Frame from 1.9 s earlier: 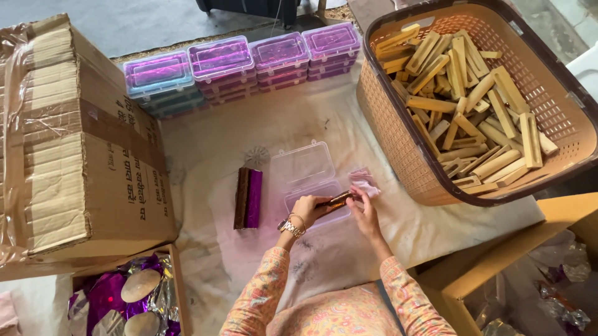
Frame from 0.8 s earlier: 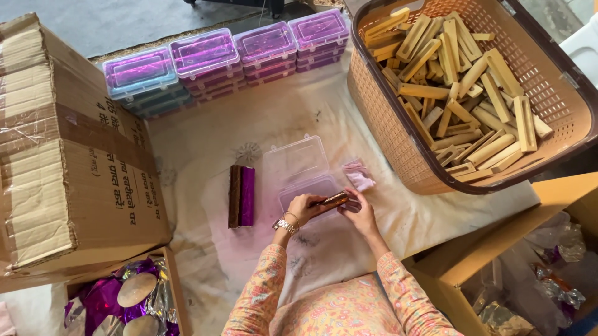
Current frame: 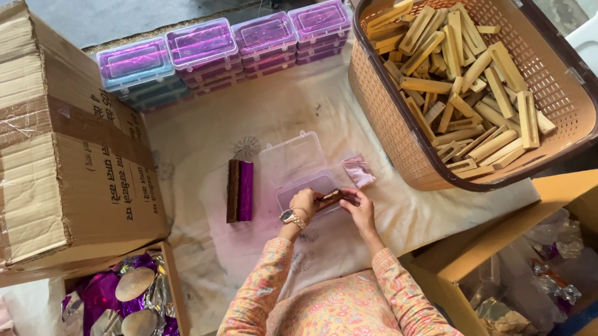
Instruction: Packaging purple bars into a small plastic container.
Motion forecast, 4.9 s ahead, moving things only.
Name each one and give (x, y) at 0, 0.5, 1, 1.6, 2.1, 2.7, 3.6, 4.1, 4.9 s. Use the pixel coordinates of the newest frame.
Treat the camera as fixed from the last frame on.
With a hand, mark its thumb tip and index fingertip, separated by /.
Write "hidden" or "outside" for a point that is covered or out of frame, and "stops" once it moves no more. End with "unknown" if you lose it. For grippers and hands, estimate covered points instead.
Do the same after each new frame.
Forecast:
bronze foil-wrapped bar: (326, 199) (324, 204) (320, 205) (311, 208) (310, 215) stops
bronze foil-wrapped bar: (233, 190) (233, 190) (233, 190) (233, 190) (233, 190) (235, 188) (241, 189) (321, 187) (314, 196)
left hand: (324, 203)/(326, 195) (330, 211)/(327, 197) (325, 215)/(326, 194) (302, 220)/(288, 200) (229, 202)/(220, 195) (238, 193)/(224, 191) (237, 200)/(232, 193) (316, 195)/(313, 185) (306, 202)/(305, 192)
right hand: (342, 201)/(343, 189) (342, 200)/(341, 188) (342, 199)/(343, 188) (325, 212)/(332, 190) (328, 213)/(346, 186) (332, 215)/(348, 188) (331, 212)/(347, 188) (336, 212)/(346, 190) (337, 204)/(341, 192)

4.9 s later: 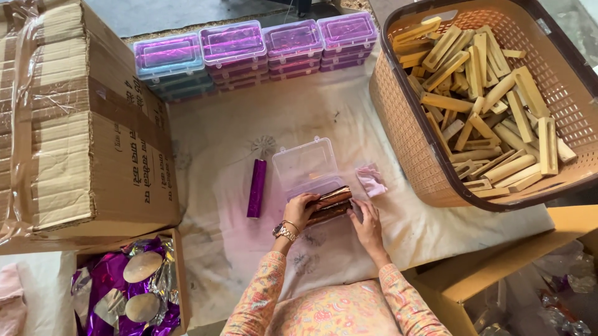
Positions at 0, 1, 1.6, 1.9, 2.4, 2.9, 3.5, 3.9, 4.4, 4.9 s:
bronze foil-wrapped bar: (329, 199) (328, 201) (311, 206) stops
purple foil-wrapped bar: (256, 189) (256, 189) (260, 184) (260, 185) (261, 197) (285, 214) (303, 217) (306, 216) (300, 216) (307, 195)
left hand: (319, 205)/(318, 196) (320, 205)/(318, 198) (261, 196)/(239, 184) (267, 197)/(241, 179) (264, 203)/(243, 198) (280, 223)/(272, 213) (297, 226)/(294, 215) (299, 228)/(297, 213) (295, 222)/(279, 196) (299, 205)/(296, 195)
right hand: (349, 211)/(354, 199) (350, 198)/(350, 191) (351, 200)/(351, 193) (351, 200)/(351, 193) (350, 202)/(351, 194) (307, 218)/(313, 195) (311, 215)/(305, 210) (315, 216)/(311, 210) (311, 222)/(310, 211) (314, 200)/(307, 193)

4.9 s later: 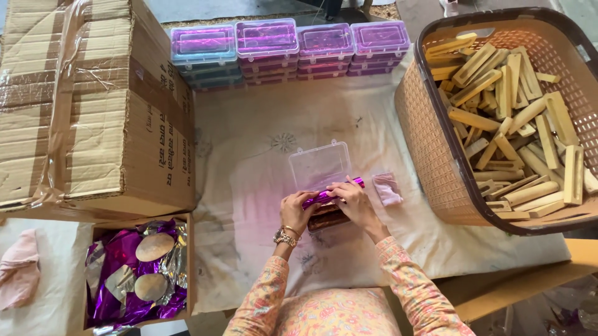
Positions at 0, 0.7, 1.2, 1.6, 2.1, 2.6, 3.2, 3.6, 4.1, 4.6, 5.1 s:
purple foil-wrapped bar: (330, 194) (332, 192) (331, 191) (334, 192) (333, 191) (332, 187) (325, 181) stops
left hand: (319, 204)/(317, 194) (316, 203)/(315, 194) (315, 205)/(311, 194) (304, 203)/(299, 194) (302, 201)/(298, 196) (301, 202)/(297, 199) (299, 202)/(297, 196) (299, 202)/(298, 196) (303, 204)/(298, 192) (299, 191)/(294, 181) (300, 192)/(294, 182)
right hand: (335, 201)/(329, 193) (346, 199)/(352, 174) (347, 197)/(352, 182) (349, 193)/(353, 181) (354, 187)/(354, 180) (350, 188)/(354, 182) (349, 189)/(349, 169) (350, 186)/(352, 174) (359, 188)/(353, 179) (350, 187)/(351, 169) (350, 187)/(347, 175)

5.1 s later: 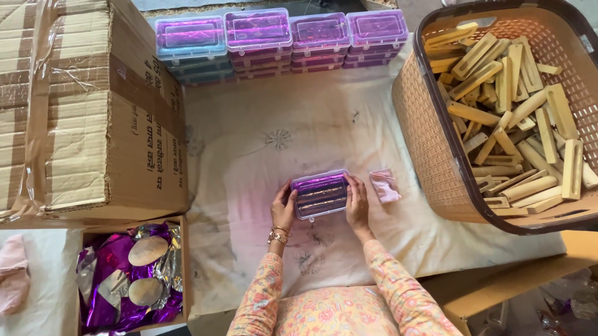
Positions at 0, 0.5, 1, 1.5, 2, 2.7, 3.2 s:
small pink cloth: (384, 185) (382, 180) (382, 182) (332, 189) (313, 210) (339, 202) (325, 209)
left hand: (296, 191)/(290, 180) (307, 201)/(289, 181) (319, 217)/(296, 185) (321, 225)/(295, 186) (305, 212)/(288, 187) (314, 218)/(288, 188) (298, 220)/(285, 191)
right hand: (347, 186)/(345, 174) (370, 185)/(373, 173) (379, 191)/(383, 180) (326, 210)/(328, 189) (302, 233)/(307, 202) (318, 229)/(332, 193) (309, 236)/(319, 197)

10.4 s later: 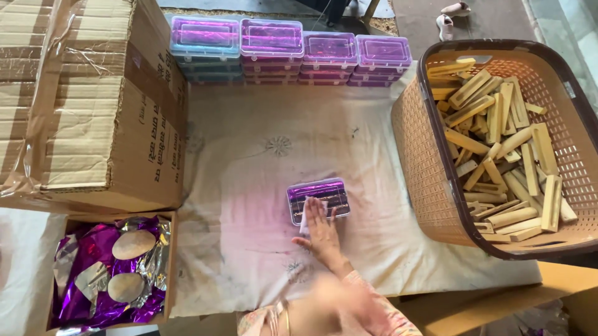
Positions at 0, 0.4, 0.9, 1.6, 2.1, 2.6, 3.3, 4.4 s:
small pink cloth: (311, 213) (334, 207) (298, 209) (302, 219) (332, 207) (333, 218) (332, 199) (294, 212)
left hand: (337, 272)/(336, 259) (311, 247)/(285, 201) (298, 234)/(288, 208) (300, 234)/(288, 203) (304, 229)/(286, 203) (305, 230)/(286, 203) (303, 231)/(287, 204) (292, 229)/(288, 204)
right hand: (292, 239)/(311, 200) (315, 230)/(332, 195) (284, 232)/(296, 194) (285, 241)/(305, 204) (312, 226)/(334, 192) (317, 243)/(335, 206) (311, 214)/(333, 184) (281, 235)/(292, 197)

